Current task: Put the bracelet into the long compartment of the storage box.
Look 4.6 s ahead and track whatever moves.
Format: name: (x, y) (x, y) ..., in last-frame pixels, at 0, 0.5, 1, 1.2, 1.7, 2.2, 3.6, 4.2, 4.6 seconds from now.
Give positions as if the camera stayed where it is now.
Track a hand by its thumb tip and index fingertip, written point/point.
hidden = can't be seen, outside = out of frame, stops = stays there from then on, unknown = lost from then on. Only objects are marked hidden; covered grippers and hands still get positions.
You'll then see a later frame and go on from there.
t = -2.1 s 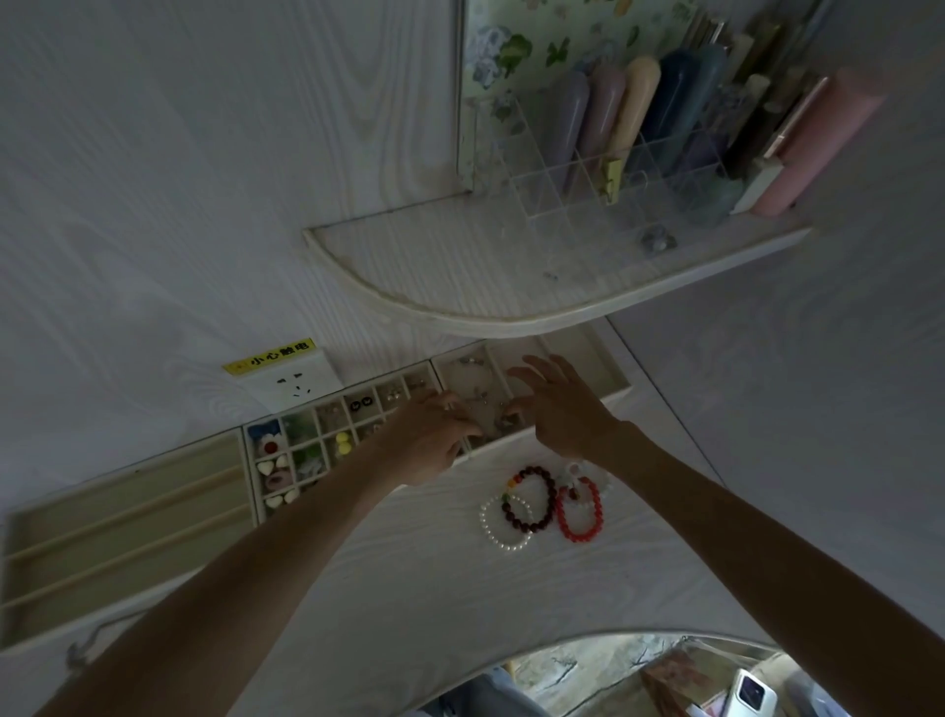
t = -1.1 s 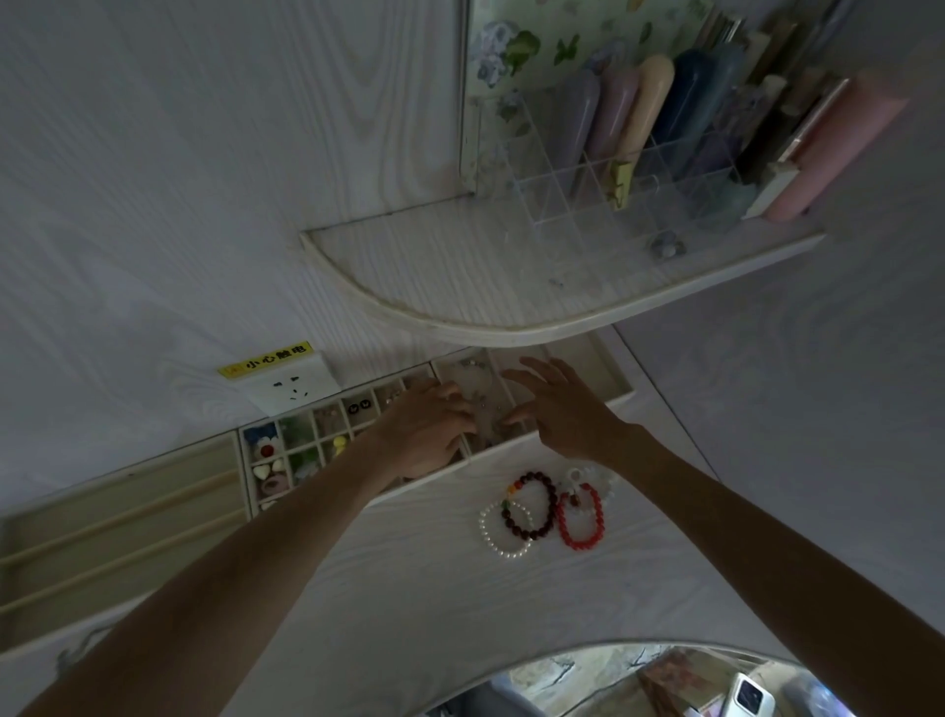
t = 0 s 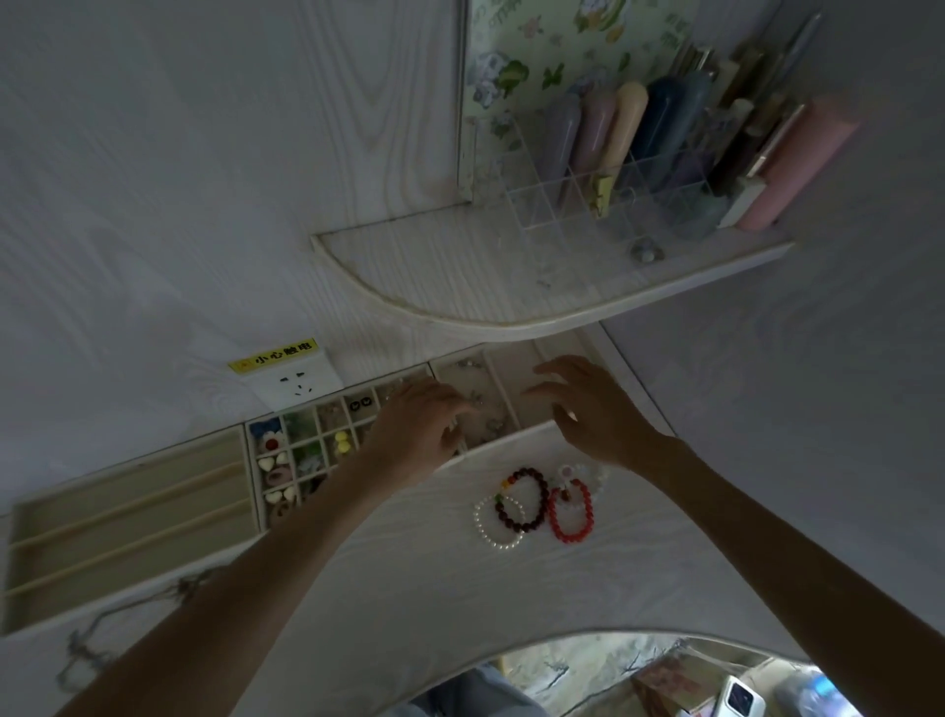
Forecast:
red bead bracelet: (570, 510) (570, 511) (572, 493) (573, 461) (547, 376) (530, 372) (517, 372) (524, 366) (524, 365)
left hand: (464, 422)/(479, 408) (498, 503)/(520, 487) (550, 488)/(561, 442) (559, 472)/(559, 453) (531, 377)/(525, 370) (509, 361)/(499, 355) (503, 388)/(514, 374) (507, 384)/(505, 369) (499, 385)/(504, 363)
right hand: (560, 408)/(527, 395) (575, 499)/(595, 498) (588, 486)/(587, 484) (587, 448)/(583, 448) (566, 364)/(558, 364) (549, 360)/(550, 360) (553, 378)/(523, 351) (572, 382)/(539, 355) (580, 385)/(548, 363)

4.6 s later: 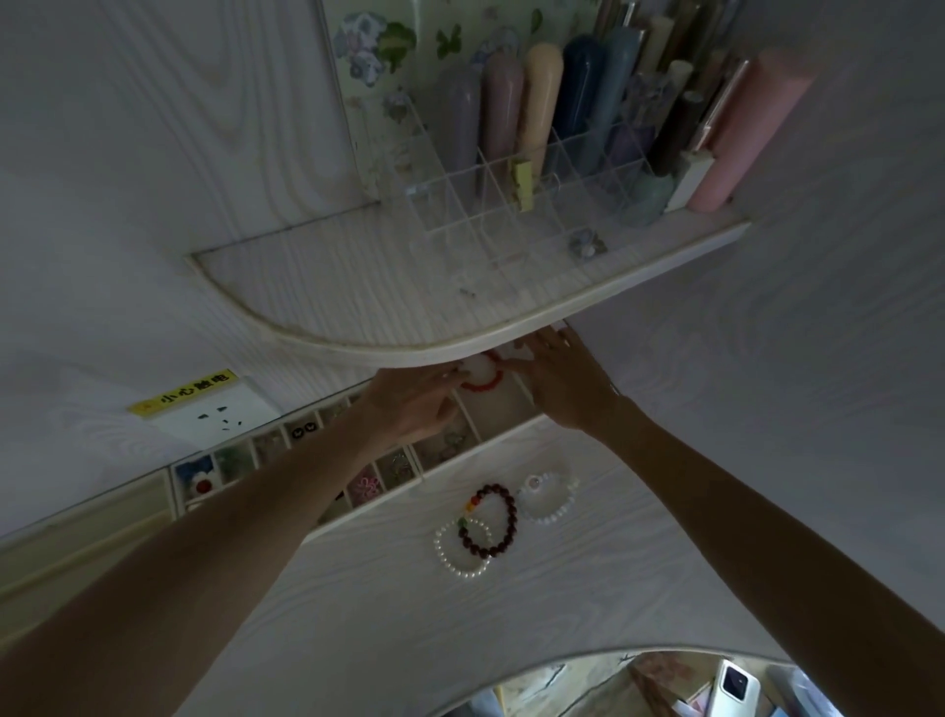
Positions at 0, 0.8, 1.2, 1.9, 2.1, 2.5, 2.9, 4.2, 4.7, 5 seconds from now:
dark bead bracelet: (487, 520) (487, 519) (487, 523) (503, 397) (501, 404) stops
left hand: (454, 397)/(460, 371) (463, 540)/(488, 520) (483, 557)/(483, 522) (482, 387)/(478, 381) (477, 387)/(475, 381) (475, 395)/(474, 384) (480, 424)/(495, 403) (467, 424)/(484, 403) (448, 495)/(459, 480) (430, 528)/(431, 510)
right hand: (543, 388)/(508, 367) (519, 557)/(509, 526) (508, 532)/(507, 524) (520, 386)/(516, 384) (517, 390)/(517, 391) (509, 375)/(517, 377) (527, 395)/(499, 387) (567, 420)/(528, 408) (499, 517)/(494, 505) (468, 539)/(480, 516)

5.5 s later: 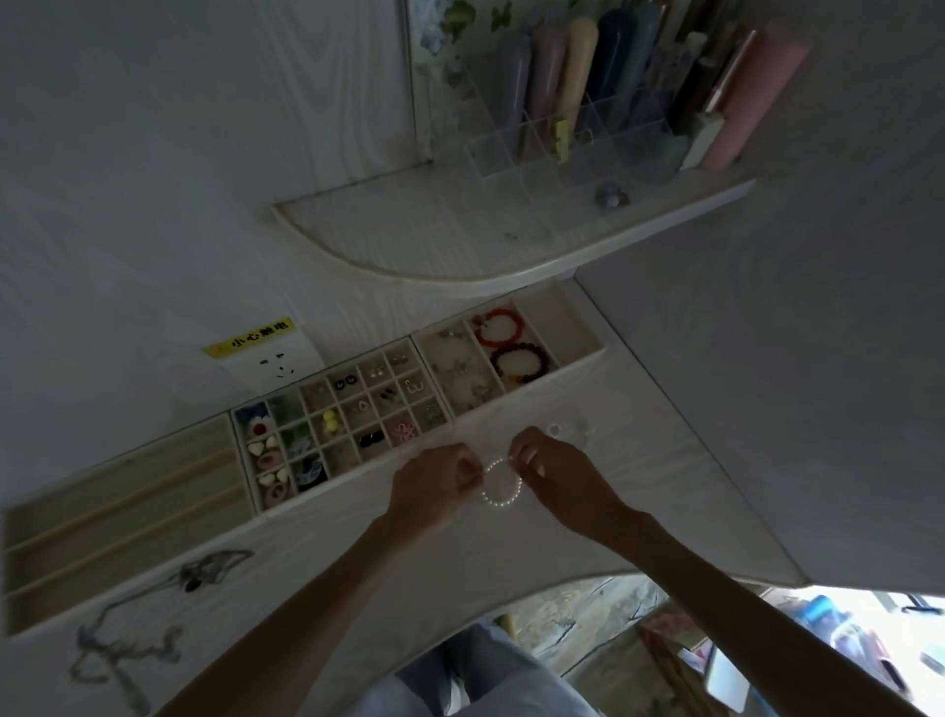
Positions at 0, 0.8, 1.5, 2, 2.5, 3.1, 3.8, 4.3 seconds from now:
white pearl bracelet: (501, 483) (566, 317) (552, 314) (549, 314) stops
translucent pale bead bracelet: (567, 432) (567, 432) (567, 432) (567, 432) (567, 432) (567, 432) (564, 438) (586, 334)
left hand: (485, 473)/(480, 467) (537, 308)/(534, 308) (532, 325)/(540, 310) unknown
right hand: (511, 458)/(512, 460) (586, 304)/(584, 305) (579, 322)/(569, 311) unknown

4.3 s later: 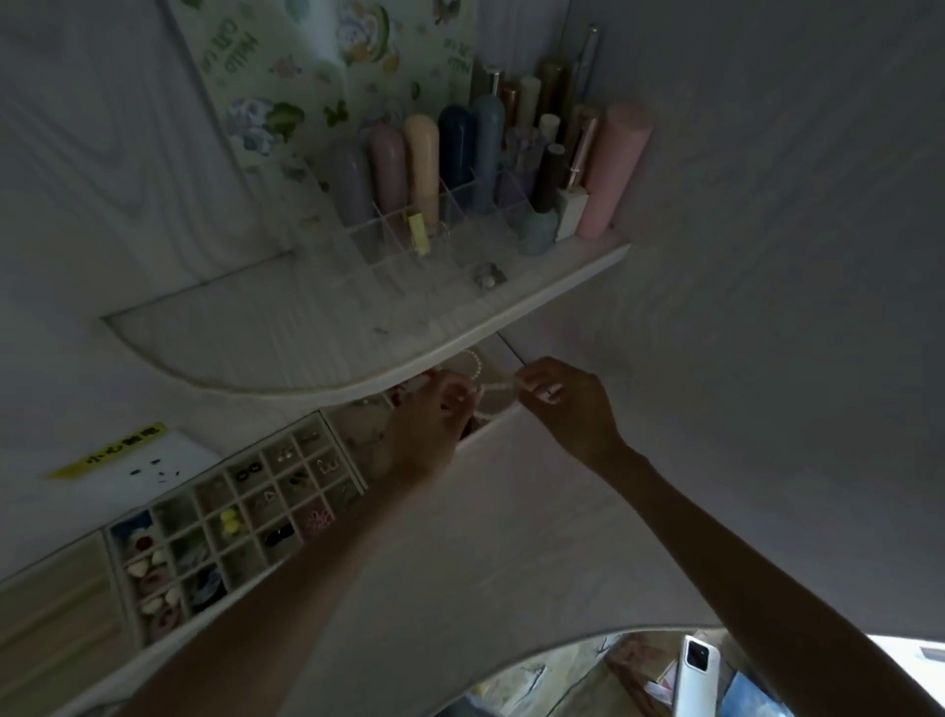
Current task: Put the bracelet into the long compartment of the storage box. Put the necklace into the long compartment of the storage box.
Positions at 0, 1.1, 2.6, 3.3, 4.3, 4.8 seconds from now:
left hand: (478, 388)/(470, 392) (472, 406)/(479, 397) (478, 418)/(486, 404) (431, 424)/(442, 407) outside outside
right hand: (515, 391)/(516, 384) (531, 403)/(498, 384) (539, 422)/(506, 396) (503, 407)/(489, 394) outside outside

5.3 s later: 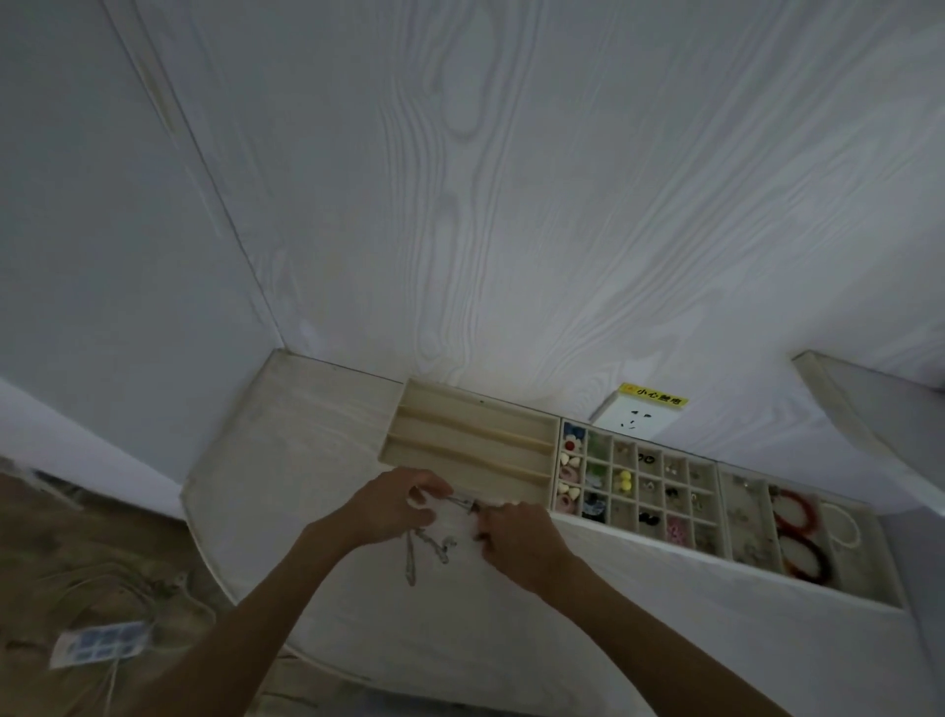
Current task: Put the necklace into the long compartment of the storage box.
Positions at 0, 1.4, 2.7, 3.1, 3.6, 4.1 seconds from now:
thin silver pendant necklace: (459, 501) (514, 395) (552, 406) (537, 404) (517, 370) (562, 352)
left hand: (435, 513)/(452, 489) (464, 418)/(470, 417) (510, 407)/(506, 407) (497, 420)/(496, 412) (511, 396)/(504, 397) (540, 381)/(542, 381)
right hand: (491, 528)/(488, 523) (573, 373)/(582, 373) (606, 422)/(608, 414) (581, 403)/(584, 395) (534, 355)/(531, 350) (598, 336)/(595, 329)

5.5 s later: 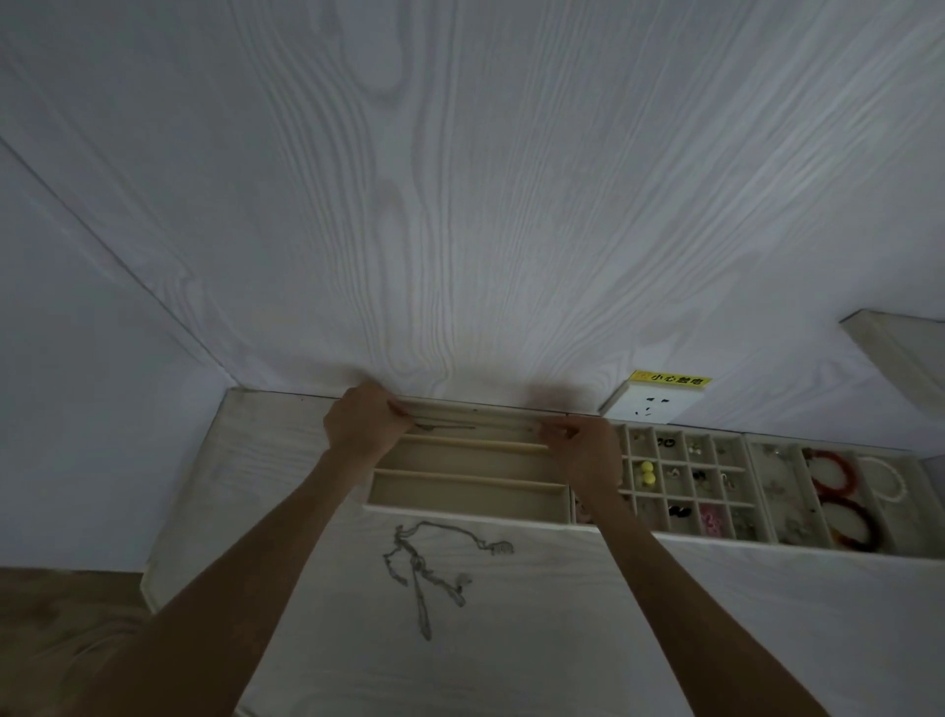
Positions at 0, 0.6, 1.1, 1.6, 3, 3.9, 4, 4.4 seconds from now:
right hand: (541, 427)/(539, 423) (550, 426)/(562, 431) (582, 446)/(551, 415) (582, 453)/(538, 422) (522, 544)/(502, 527) (505, 450)/(493, 428) (506, 479)/(488, 467) (500, 548)/(490, 526)

